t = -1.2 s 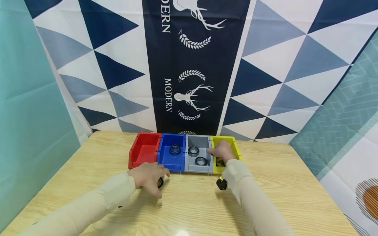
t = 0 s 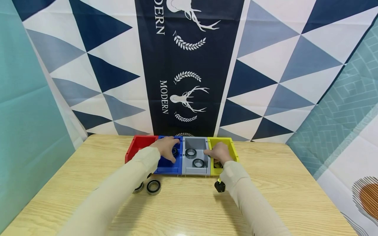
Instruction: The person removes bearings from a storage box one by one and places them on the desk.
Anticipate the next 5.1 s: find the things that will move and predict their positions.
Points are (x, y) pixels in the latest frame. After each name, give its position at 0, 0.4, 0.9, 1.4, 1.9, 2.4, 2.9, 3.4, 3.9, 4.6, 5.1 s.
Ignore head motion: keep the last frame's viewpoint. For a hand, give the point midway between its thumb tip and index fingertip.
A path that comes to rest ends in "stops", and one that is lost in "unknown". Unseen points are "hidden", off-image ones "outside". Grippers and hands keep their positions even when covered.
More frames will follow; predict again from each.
black-sealed steel ball bearing: (174, 152) (174, 152) (176, 152) hidden hidden hidden hidden hidden (170, 156) (169, 170) (172, 178)
left hand: (184, 152) (185, 153) (184, 156) (184, 152) (185, 152) (185, 150) (183, 151) (182, 153) (181, 160) (178, 176) (181, 183)

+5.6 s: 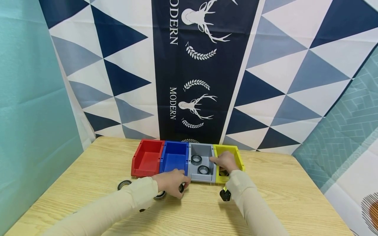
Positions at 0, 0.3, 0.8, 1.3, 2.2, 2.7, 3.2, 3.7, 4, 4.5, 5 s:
left hand: (189, 194) (188, 196) (187, 197) (187, 197) (192, 170) (172, 148) (172, 155) stops
right hand: (221, 161) (221, 161) (221, 161) (221, 161) (221, 161) (222, 161) (221, 161) (219, 159) (219, 155) (209, 161) (207, 166)

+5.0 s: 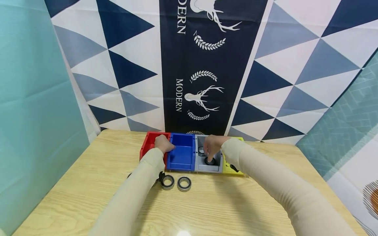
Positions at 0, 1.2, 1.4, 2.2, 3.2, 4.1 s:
black-sealed steel ball bearing: (210, 161) (210, 163) (211, 162) (206, 151) (208, 160) (206, 176)
right hand: (214, 159) (212, 161) (212, 161) (208, 153) (209, 163) (207, 178)

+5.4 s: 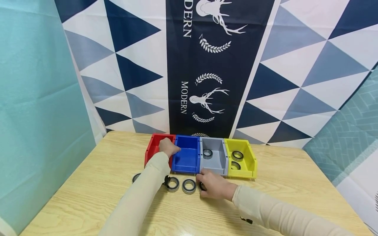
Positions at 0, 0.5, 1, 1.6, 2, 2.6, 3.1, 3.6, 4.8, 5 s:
black-sealed steel ball bearing: (207, 153) (207, 153) (207, 153) (207, 153) (208, 153) (208, 153) (206, 154) (212, 156) (213, 171) (216, 173)
right hand: (206, 188) (215, 177) (220, 159) (211, 151) (209, 151) (210, 157) (209, 154) (212, 156) (215, 174) (218, 176)

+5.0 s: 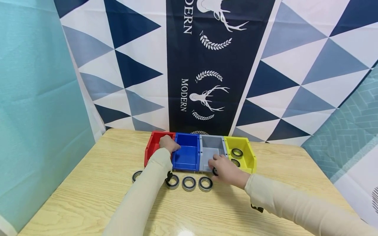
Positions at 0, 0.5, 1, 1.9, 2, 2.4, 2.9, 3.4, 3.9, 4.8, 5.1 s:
black-sealed steel ball bearing: (216, 171) (220, 181) (220, 184) stops
right hand: (218, 174) (223, 182) (223, 185) (228, 169) (232, 164) (240, 157) (239, 159) (239, 161) (240, 162) (237, 159) (237, 157)

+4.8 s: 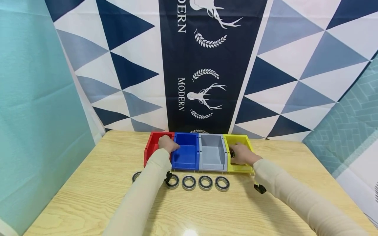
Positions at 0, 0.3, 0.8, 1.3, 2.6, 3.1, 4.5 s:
black-sealed steel ball bearing: (234, 154) (234, 155) (235, 155) (237, 158) (241, 176) (239, 182) (238, 186)
right hand: (236, 156) (237, 155) (238, 157) (239, 158) (241, 177) (241, 183) (243, 183)

